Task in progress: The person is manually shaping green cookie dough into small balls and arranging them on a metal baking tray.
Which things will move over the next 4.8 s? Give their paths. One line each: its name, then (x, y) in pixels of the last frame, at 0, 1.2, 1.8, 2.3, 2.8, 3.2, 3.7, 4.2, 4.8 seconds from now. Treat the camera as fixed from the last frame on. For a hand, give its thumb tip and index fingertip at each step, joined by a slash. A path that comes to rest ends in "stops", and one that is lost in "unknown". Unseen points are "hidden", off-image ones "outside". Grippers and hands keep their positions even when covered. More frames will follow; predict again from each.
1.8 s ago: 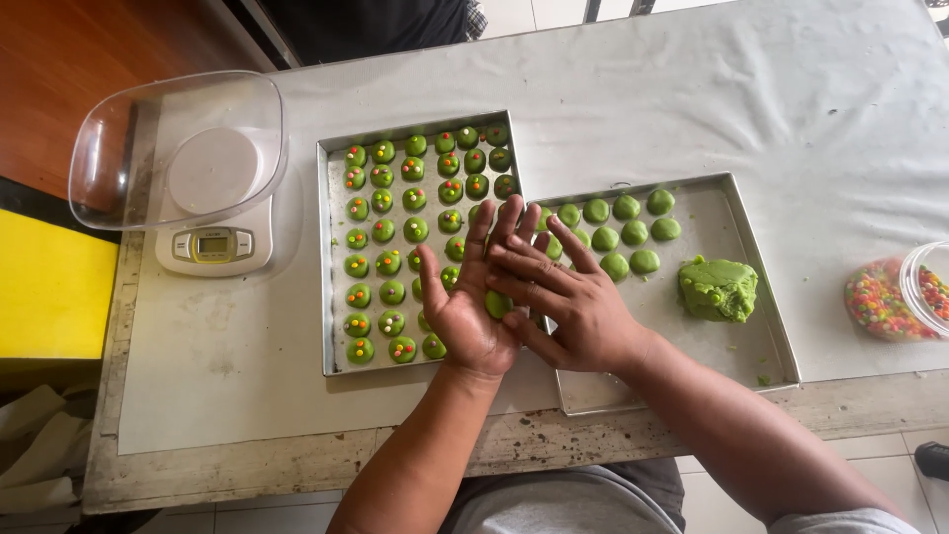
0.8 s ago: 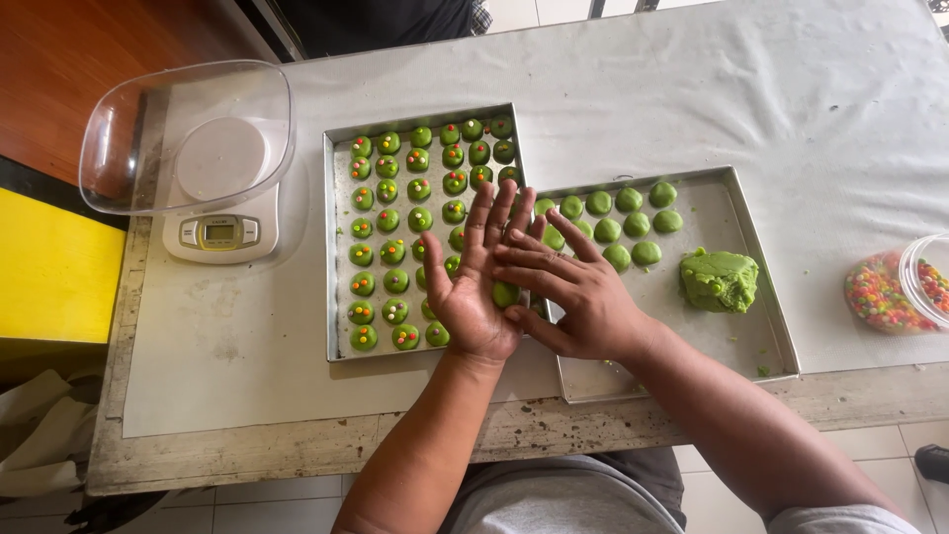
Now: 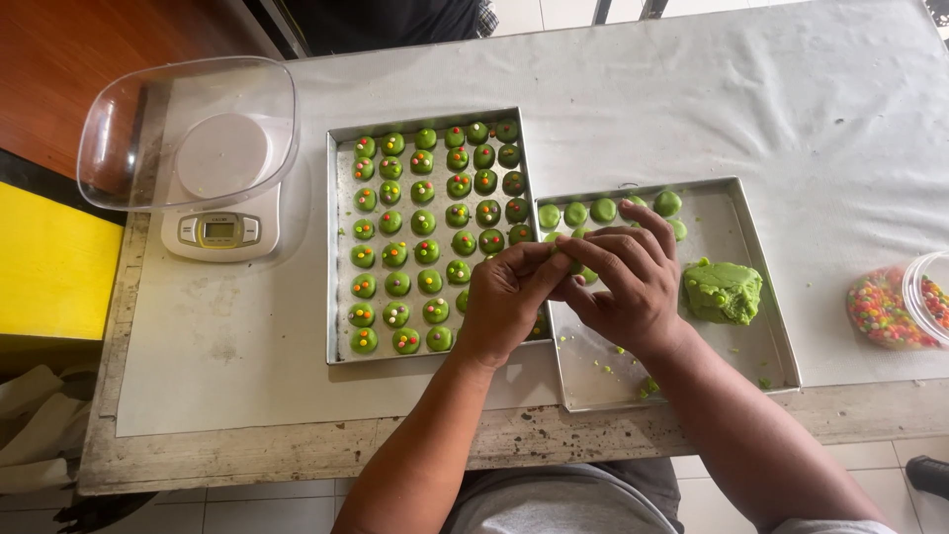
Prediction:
large lump of green dough: (721, 291) (721, 291) (721, 291) (721, 291) (721, 291) (717, 293) (614, 342) stops
small green dough ball: hidden (561, 246) (683, 205) (681, 258) stops
left hand: (566, 259)/(573, 250) (561, 259)/(541, 229) (523, 240)/(523, 225) (511, 241)/(523, 223) (494, 240)/(518, 225) (600, 301)/(607, 288) (603, 347)/(607, 348) (596, 340)/(599, 343) (585, 339)/(587, 343)
right hand: (563, 259)/(559, 240) (561, 252)/(562, 226) (676, 219)/(686, 181) (669, 266)/(685, 253) (681, 284)/(699, 242) (686, 307)/(706, 270) (609, 386)/(626, 293) (674, 375)/(667, 381) (627, 371)/(624, 344)

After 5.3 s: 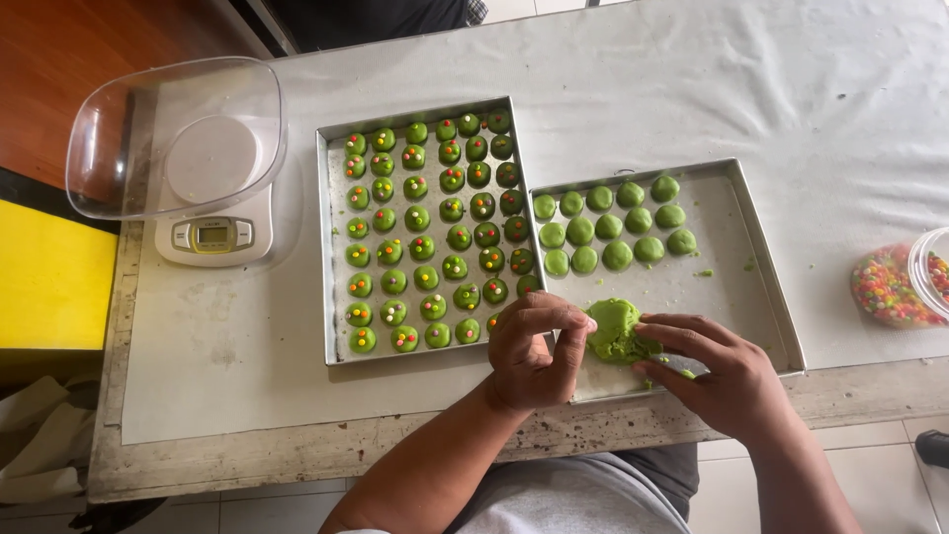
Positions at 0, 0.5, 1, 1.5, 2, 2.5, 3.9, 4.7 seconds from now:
left hand: (577, 320)/(578, 325) (580, 321)/(584, 324) (492, 205)/(558, 177) (435, 218)/(494, 228) (540, 256)/(547, 203) (532, 209)/(550, 206) (497, 223)/(565, 192) (473, 208)/(527, 175)
right hand: (640, 367)/(636, 335) (665, 340)/(654, 331) (540, 272)/(518, 261) (594, 259)/(583, 224) (619, 327)/(593, 302) (633, 317)/(611, 303) (560, 302)/(525, 225) (540, 281)/(525, 269)

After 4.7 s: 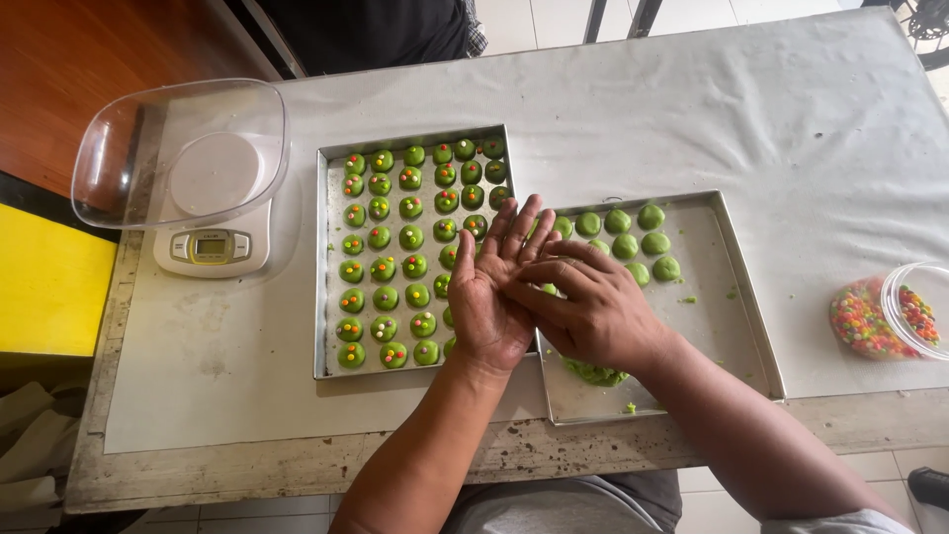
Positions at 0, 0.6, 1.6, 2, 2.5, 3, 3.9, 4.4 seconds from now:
small green dough ball: (549, 289) hidden (516, 277) (512, 296) (522, 290) (531, 283) (506, 286) (493, 287)
left hand: (459, 230)/(512, 200) (453, 243)/(533, 199) (414, 240)/(491, 183) (419, 240)/(494, 182) (448, 247)/(518, 196) (466, 232)/(536, 198) (424, 251)/(504, 187) (408, 250)/(462, 188)
right hand: (519, 301)/(505, 289) (520, 341)/(478, 288) (559, 302)/(513, 262) (547, 346)/(508, 301) (519, 364)/(477, 303) (548, 312)/(506, 249) (516, 343)/(466, 306) (539, 317)/(493, 281)

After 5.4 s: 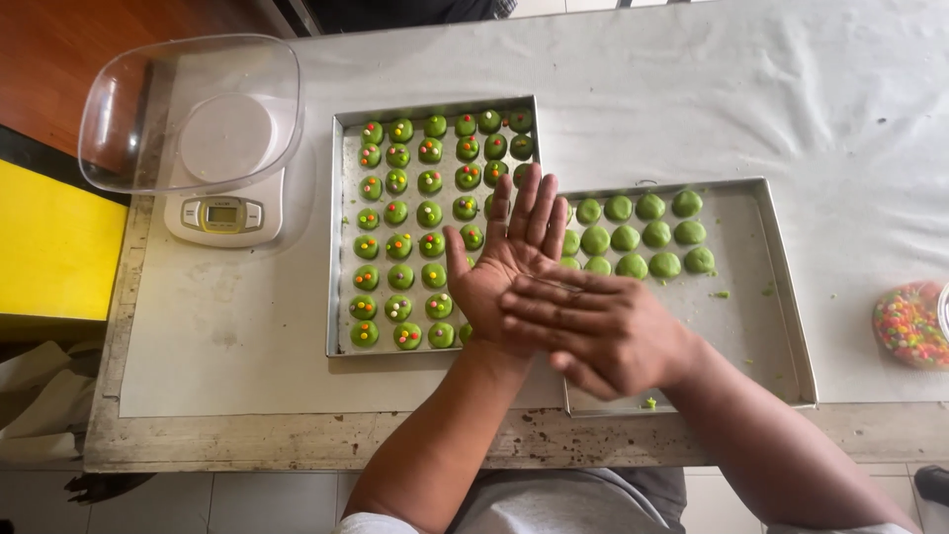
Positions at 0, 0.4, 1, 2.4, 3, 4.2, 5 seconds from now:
small green dough ball: (521, 267) (522, 262) hidden (508, 270) (498, 298) (533, 303) (589, 267)
left hand: (444, 229)/(505, 178) (429, 215)/(501, 158) (423, 218)/(494, 160) (409, 218)/(478, 155) (405, 222)/(472, 152) (433, 217)/(551, 155) (478, 199)/(556, 167)
right hand: (554, 364)/(503, 326) (580, 329)/(562, 244) (528, 338)/(501, 280) (521, 339)/(520, 247) (530, 373)/(518, 281) (536, 326)/(526, 272) (589, 285)/(601, 254)

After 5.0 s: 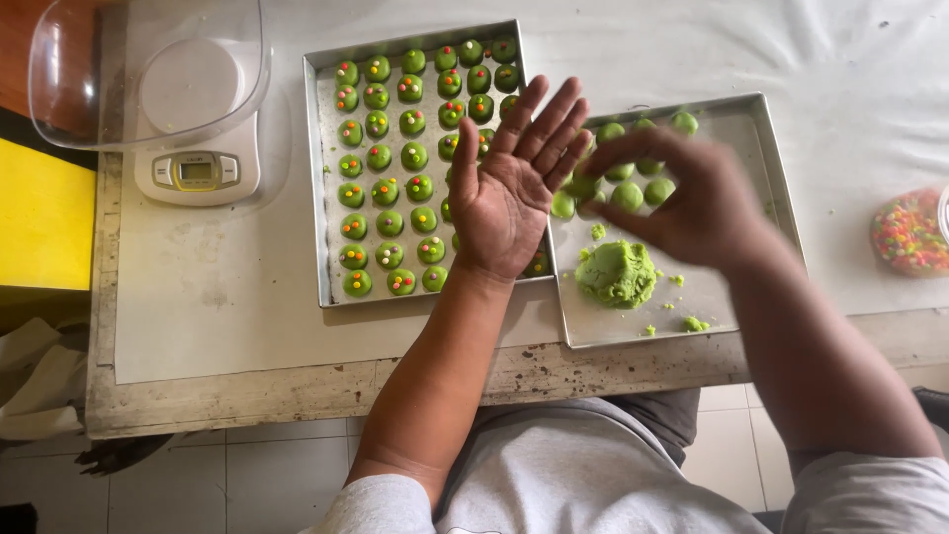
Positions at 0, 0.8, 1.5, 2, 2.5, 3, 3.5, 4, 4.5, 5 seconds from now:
small green dough ball: (583, 184) (714, 116) stops
left hand: (462, 123)/(543, 82) (456, 133)/(526, 94) (445, 134)/(512, 94) (439, 137)/(498, 98) (473, 145)/(540, 114) (476, 148)/(544, 120) (490, 146)/(553, 120) (491, 150)/(553, 125) (489, 153)/(563, 124) (502, 155)/(567, 127)
right hand: (583, 210)/(595, 174) (721, 116)/(730, 104) (731, 112)/(738, 108) (660, 225)/(583, 242) (661, 275)/(629, 244) (660, 267)/(651, 259) (655, 277)/(638, 248) (664, 254)/(644, 242) (659, 272)/(646, 250) (682, 268)/(667, 258)

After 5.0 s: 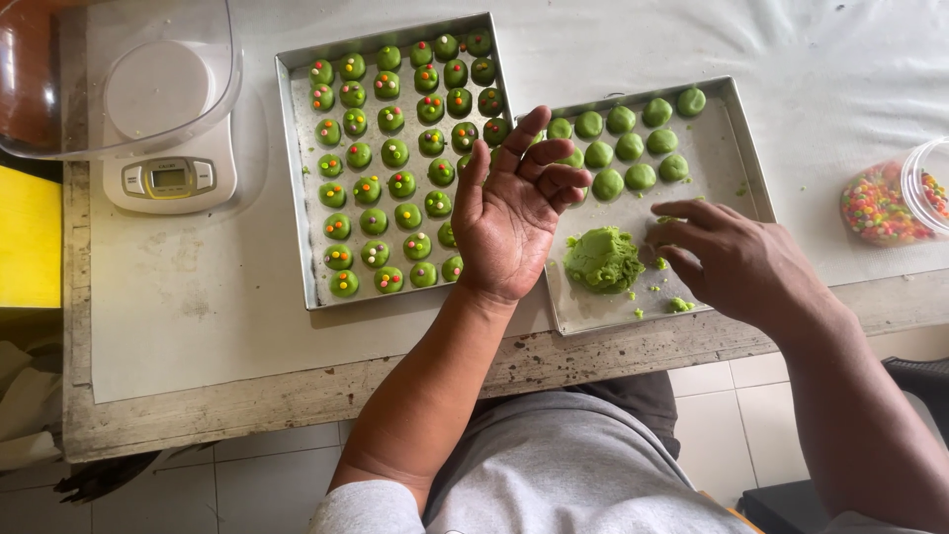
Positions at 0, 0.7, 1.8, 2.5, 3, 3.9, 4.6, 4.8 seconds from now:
small piece of green dough: (660, 255) (698, 181) hidden hidden hidden hidden hidden hidden
left hand: (482, 147)/(545, 116) (540, 154)/(563, 127) (496, 133)/(574, 97) (461, 146)/(526, 77) (517, 138)/(570, 99) (412, 152)/(487, 72) (412, 152)/(481, 82) (399, 149)/(465, 75)
right hand: (664, 252)/(650, 243) (718, 187)/(703, 146) (515, 204)/(482, 123) (502, 275)/(452, 188) (530, 188)/(507, 114) (523, 291)/(475, 259) (519, 264)/(475, 230) (523, 251)/(484, 212)

